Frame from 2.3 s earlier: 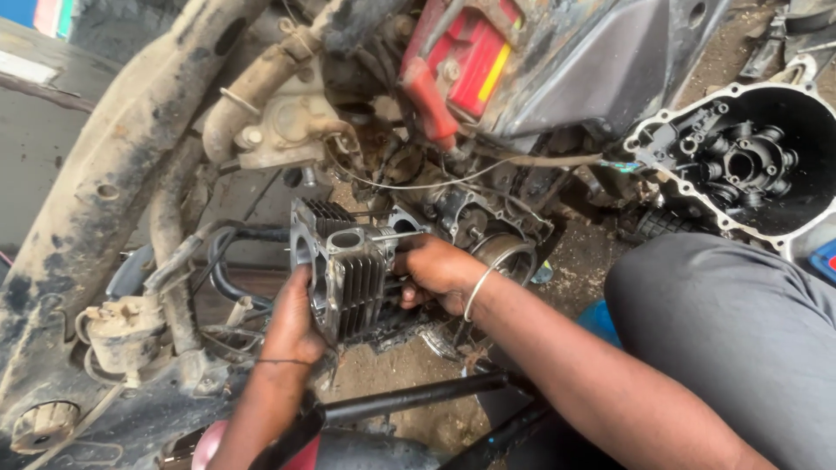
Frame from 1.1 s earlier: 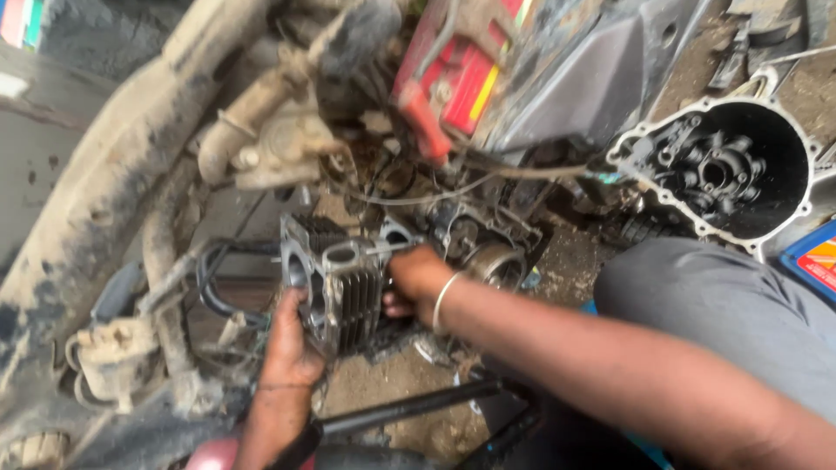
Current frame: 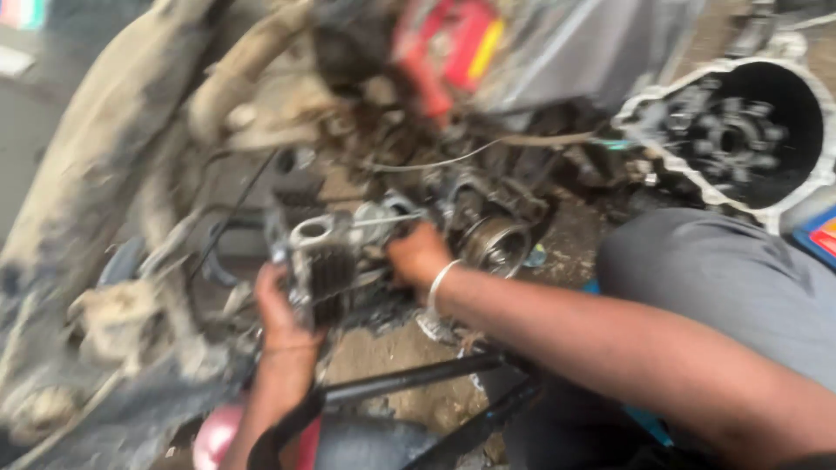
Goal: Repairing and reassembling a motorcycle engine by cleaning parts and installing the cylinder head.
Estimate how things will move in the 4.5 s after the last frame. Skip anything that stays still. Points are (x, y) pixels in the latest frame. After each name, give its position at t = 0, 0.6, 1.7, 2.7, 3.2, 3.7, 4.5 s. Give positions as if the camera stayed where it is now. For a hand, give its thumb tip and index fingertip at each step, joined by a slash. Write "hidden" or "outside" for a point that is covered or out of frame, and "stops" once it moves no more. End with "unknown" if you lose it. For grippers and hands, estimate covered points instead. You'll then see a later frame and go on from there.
finned metal engine cylinder block: (313, 261) (318, 267) (322, 265) (330, 262) (328, 268) stops
left hand: (282, 271)/(307, 260) (292, 265)/(310, 255) (294, 258)/(315, 251) (299, 254)/(317, 246) (301, 262)/(322, 257) stops

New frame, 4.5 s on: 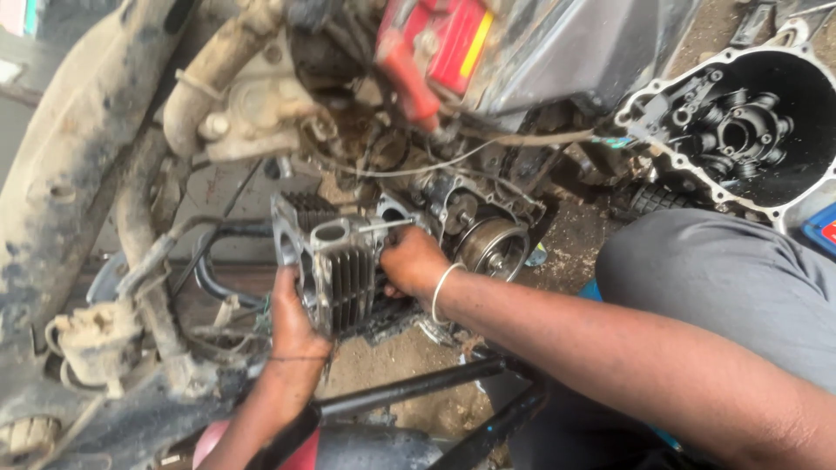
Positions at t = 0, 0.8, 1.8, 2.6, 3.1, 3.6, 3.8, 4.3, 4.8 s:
right hand: (383, 249)/(378, 248) (378, 257)/(376, 256) (378, 254)/(375, 256) (376, 254)/(373, 254) (369, 254)/(370, 256) (365, 248)/(367, 243) (374, 249)/(371, 246) (365, 250)/(368, 250) (358, 247)/(360, 247)

